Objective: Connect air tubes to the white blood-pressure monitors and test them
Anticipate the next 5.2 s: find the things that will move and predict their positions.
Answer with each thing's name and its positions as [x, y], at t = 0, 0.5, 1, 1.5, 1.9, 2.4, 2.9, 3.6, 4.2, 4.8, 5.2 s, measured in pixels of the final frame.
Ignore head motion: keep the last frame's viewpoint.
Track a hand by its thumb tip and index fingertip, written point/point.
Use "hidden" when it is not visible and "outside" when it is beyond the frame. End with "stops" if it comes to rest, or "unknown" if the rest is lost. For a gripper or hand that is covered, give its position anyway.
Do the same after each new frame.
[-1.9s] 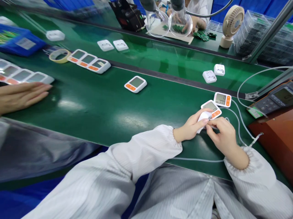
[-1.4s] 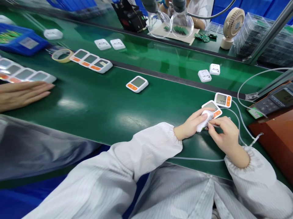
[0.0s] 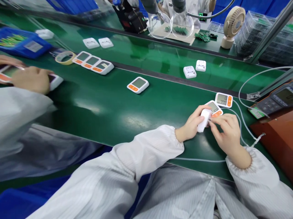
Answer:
white blood-pressure monitor with orange buttons: [204, 120] [207, 116] [212, 115] [212, 115] [212, 115] [212, 115] [212, 115] [212, 115] [212, 115] [212, 115] [204, 120]
left hand: [206, 116]/[211, 110] [215, 119]/[207, 104] [212, 122]/[214, 104] [214, 124]/[214, 103] [214, 123]/[213, 104] [214, 124]/[213, 104] [214, 124]/[214, 104] [213, 123]/[214, 103] [213, 124]/[214, 104] [215, 125]/[214, 104] [199, 100]/[202, 98]
right hand: [213, 122]/[211, 122] [207, 126]/[216, 106] [214, 120]/[220, 106] [213, 119]/[218, 105] [213, 120]/[218, 105] [214, 120]/[218, 105] [214, 120]/[219, 105] [214, 119]/[220, 104] [214, 119]/[221, 104] [213, 120]/[218, 105] [209, 123]/[209, 112]

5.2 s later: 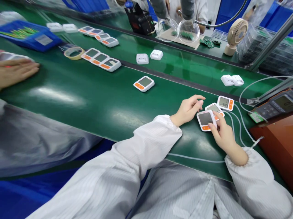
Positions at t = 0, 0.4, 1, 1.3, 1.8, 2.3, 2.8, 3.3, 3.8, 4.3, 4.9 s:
white blood-pressure monitor with orange buttons: [144, 83] [144, 83] [144, 83] [144, 83] [151, 83] [182, 87] [219, 119] [216, 125] [215, 124] [216, 124] [216, 122]
translucent air tube: [194, 159] [194, 159] [194, 159] [194, 159] [191, 152] [229, 119] [226, 125] [226, 126] [223, 127] stops
left hand: [203, 101]/[205, 100] [195, 93]/[195, 94] [199, 101]/[199, 103] [187, 91]/[188, 91] [158, 89]/[149, 81] [180, 91]/[176, 84] [216, 130]/[217, 102] [215, 130]/[219, 111] [215, 129]/[218, 111] [216, 130]/[221, 113] [216, 132]/[222, 111]
right hand: [211, 123]/[211, 114] [208, 125]/[208, 118] [225, 119]/[223, 108] [214, 127]/[214, 131] [188, 155]/[186, 151] [226, 124]/[232, 108] [227, 126]/[221, 128] [224, 127]/[220, 124] [218, 128]/[215, 127] [218, 129]/[217, 131] [216, 127]/[216, 131]

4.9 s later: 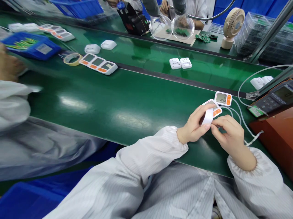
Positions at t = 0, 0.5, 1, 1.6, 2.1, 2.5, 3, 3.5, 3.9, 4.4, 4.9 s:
white blood-pressure monitor with orange buttons: [207, 119] [207, 118] [208, 118] [211, 112] [215, 114] stops
translucent air tube: [217, 125] [218, 125] [218, 125] [214, 136] stops
left hand: [211, 129]/[216, 107] [210, 127]/[215, 106] [211, 129]/[217, 107] [214, 120]/[211, 98] [217, 126]/[214, 99] stops
right hand: [212, 124]/[211, 128] [214, 123]/[212, 127] [213, 124]/[212, 129] [217, 121]/[221, 103] [222, 119]/[222, 103] stops

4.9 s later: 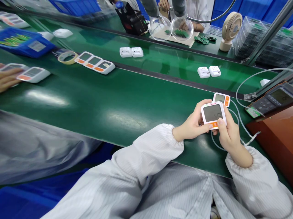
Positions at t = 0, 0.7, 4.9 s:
white blood-pressure monitor with orange buttons: [213, 115] [276, 98] [220, 136]
translucent air tube: [212, 137] [237, 111] [235, 123]
left hand: [216, 127]/[214, 101] [207, 110]/[210, 108] [192, 92]/[193, 95]
right hand: [219, 119]/[219, 104] [267, 105]/[288, 91] unknown

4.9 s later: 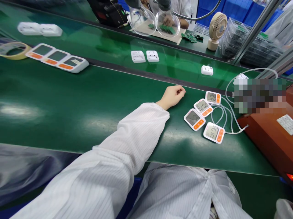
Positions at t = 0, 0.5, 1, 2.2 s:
white blood-pressure monitor with orange buttons: [203, 108] [203, 108] [203, 108] [196, 101]
left hand: [184, 92]/[184, 94] [184, 92]/[184, 94] [185, 93]/[185, 95] [196, 98]/[198, 99]

